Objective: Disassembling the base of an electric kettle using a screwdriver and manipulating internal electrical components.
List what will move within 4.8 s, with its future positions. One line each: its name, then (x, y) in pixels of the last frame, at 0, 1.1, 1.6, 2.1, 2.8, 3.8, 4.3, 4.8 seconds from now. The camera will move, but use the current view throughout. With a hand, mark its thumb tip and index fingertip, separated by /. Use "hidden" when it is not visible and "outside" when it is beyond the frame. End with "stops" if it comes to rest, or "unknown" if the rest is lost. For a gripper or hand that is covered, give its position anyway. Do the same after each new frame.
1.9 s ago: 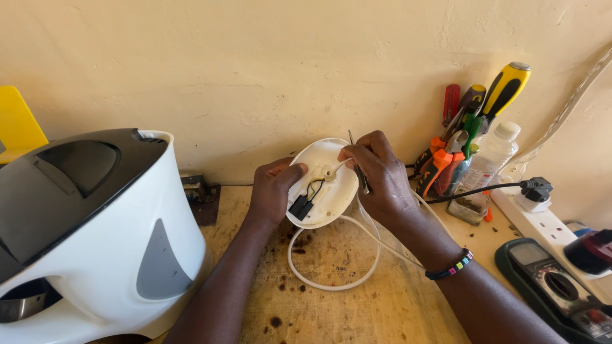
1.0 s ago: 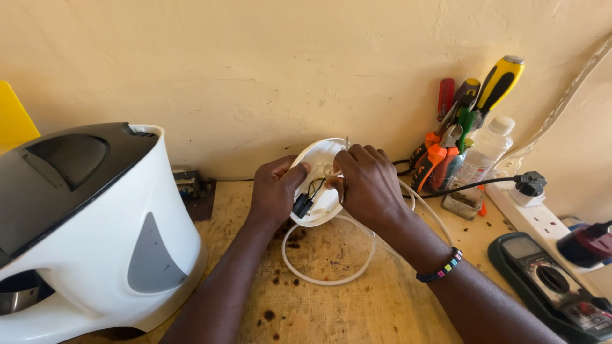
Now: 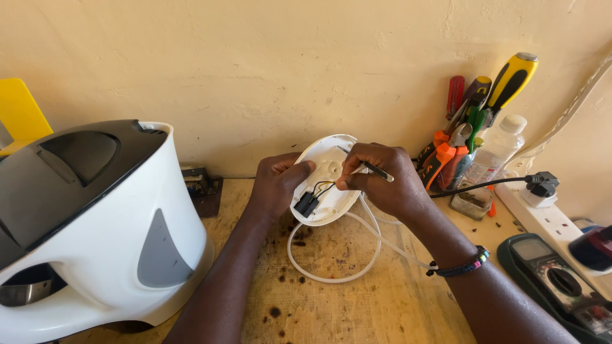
round white kettle base: (326, 180) (310, 174) (319, 185) (318, 178) (306, 187) (306, 192) stops
black electrical connector: (306, 204) (288, 197) (291, 203) (293, 199) (284, 201) (287, 202) (287, 201) (291, 191)
metal tweezers: (367, 164) (373, 162) (369, 160) (371, 150) (318, 190) (318, 196) hidden hidden
white power cord: (335, 281) (332, 280) (335, 284) (335, 284) (330, 287) (326, 293) (319, 298) (321, 297)
left hand: (304, 168)/(314, 165) (273, 140)/(300, 168) (295, 148)/(303, 180) (318, 160)/(319, 160) (307, 149)/(313, 164) (311, 158)/(313, 171) stops
right hand: (341, 180)/(343, 179) (349, 149)/(337, 139) (345, 161)/(344, 144) (345, 167)/(357, 115) (319, 190)/(317, 187) (312, 199)/(314, 198) (310, 199)/(311, 201) (312, 189)/(314, 188)

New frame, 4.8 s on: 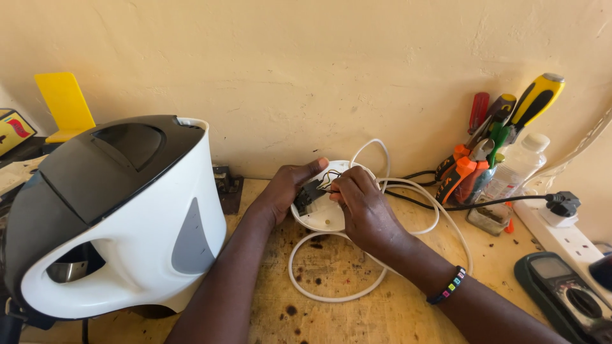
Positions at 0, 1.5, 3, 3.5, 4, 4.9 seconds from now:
round white kettle base: (326, 197) (332, 197) (334, 198) (330, 196) (318, 188) (277, 186)
black electrical connector: (309, 195) (360, 167) (362, 167) (363, 168) (387, 153) (368, 161)
metal tweezers: hidden (375, 173) (374, 177) (375, 177) (402, 149) (405, 147)
left hand: (330, 163)/(331, 179) (330, 159)/(328, 179) (329, 162)/(329, 181) (325, 161)/(322, 173) (302, 164)/(304, 154) (252, 170)/(247, 154)
right hand: (329, 194)/(332, 193) (362, 180)/(358, 161) (367, 181)/(360, 159) (367, 181)/(361, 159) (385, 165)/(382, 145) (384, 155)/(381, 148)

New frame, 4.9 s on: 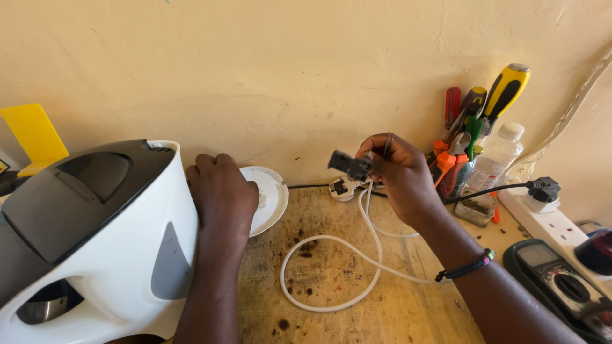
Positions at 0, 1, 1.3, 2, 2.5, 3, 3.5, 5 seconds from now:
round white kettle base: (260, 199) (223, 212) stops
black electrical connector: (350, 165) (300, 164) (301, 168) (306, 179) stops
metal tweezers: (385, 149) (338, 225) (337, 233) (331, 240) stops
left hand: (236, 184)/(229, 168) (300, 173)/(307, 150) (299, 175)/(309, 155) (301, 178)/(314, 155) (301, 174)/(314, 155) stops
right hand: (365, 158)/(362, 152) (321, 196)/(319, 198) (315, 205)/(316, 205) (310, 213)/(311, 217) (311, 214)/(310, 213) stops

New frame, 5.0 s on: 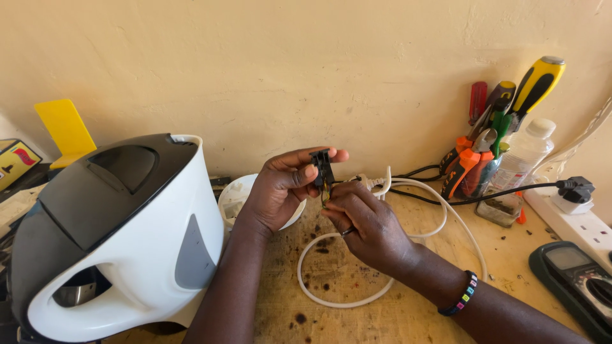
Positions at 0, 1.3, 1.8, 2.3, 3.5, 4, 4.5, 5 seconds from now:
black electrical connector: (322, 168) (306, 148) (319, 161) (330, 185) (333, 199) stops
metal tweezers: (348, 230) (368, 209) (381, 191) (395, 171) (379, 180) (367, 200) stops
white power cord: (343, 305) (341, 289) (348, 292) stops
left hand: (317, 166)/(330, 147) (304, 155)/(311, 137) (318, 166)/(321, 148) (327, 183)/(339, 169) (332, 204)/(338, 186) (330, 203)/(340, 192) (328, 204)/(339, 198) (329, 204)/(338, 197)
right hand: (325, 206)/(324, 203) (332, 240)/(305, 231) (361, 173)/(358, 159) (381, 162)/(387, 114) (350, 190)/(352, 183) (347, 195)/(340, 193) stops

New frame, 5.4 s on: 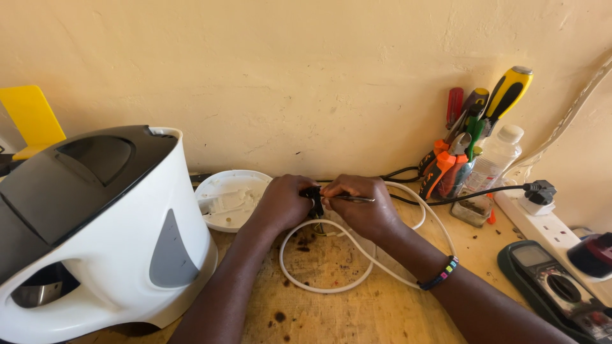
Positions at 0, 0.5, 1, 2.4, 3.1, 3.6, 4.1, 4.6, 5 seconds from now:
black electrical connector: (313, 199) (313, 199) (311, 172) (314, 174) (319, 181) (323, 183) (317, 177) (317, 177) (310, 180)
metal tweezers: (349, 198) (352, 194) (380, 171) (369, 181) (366, 190) (372, 187) (372, 184) stops
left hand: (310, 201)/(319, 187) (312, 202)/(319, 187) (310, 173)/(318, 153) (312, 171)/(320, 162) (317, 176)/(327, 168) (318, 178)/(328, 171) (318, 174)/(326, 165) (319, 174)/(325, 162) (310, 185)/(313, 181)
right hand: (329, 197)/(326, 195) (330, 194)/(328, 189) (347, 167)/(350, 160) (336, 176)/(344, 165) (336, 178)/(339, 173) (346, 171)/(345, 170) (345, 173)/(349, 167) stops

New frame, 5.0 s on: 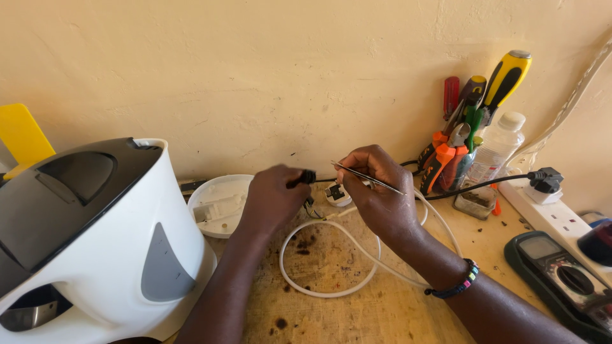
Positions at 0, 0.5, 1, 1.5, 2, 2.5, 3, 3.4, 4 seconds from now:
black electrical connector: (306, 181) (295, 188) (288, 190) (304, 173) (316, 184) (318, 181) (316, 174) (324, 174) (303, 165)
metal tweezers: (369, 179) (374, 194) (371, 181) (378, 171) (341, 202) (356, 189) (364, 190) (368, 188) (376, 173)
left hand: (306, 186)/(309, 182) (296, 187)/(303, 184) (292, 174)/(306, 177) (293, 150)/(310, 183) (314, 160)/(312, 191) (278, 140)/(310, 182) (311, 172)/(317, 193) (308, 158)/(319, 166) (281, 153)/(300, 153)
right hand: (342, 171)/(344, 165) (333, 175)/(320, 173) (332, 176)/(327, 181) (348, 175)/(345, 183) (318, 195)/(317, 170) (321, 193)/(316, 171) (315, 189)/(321, 163) (318, 187)/(329, 159) (329, 177)/(332, 154)

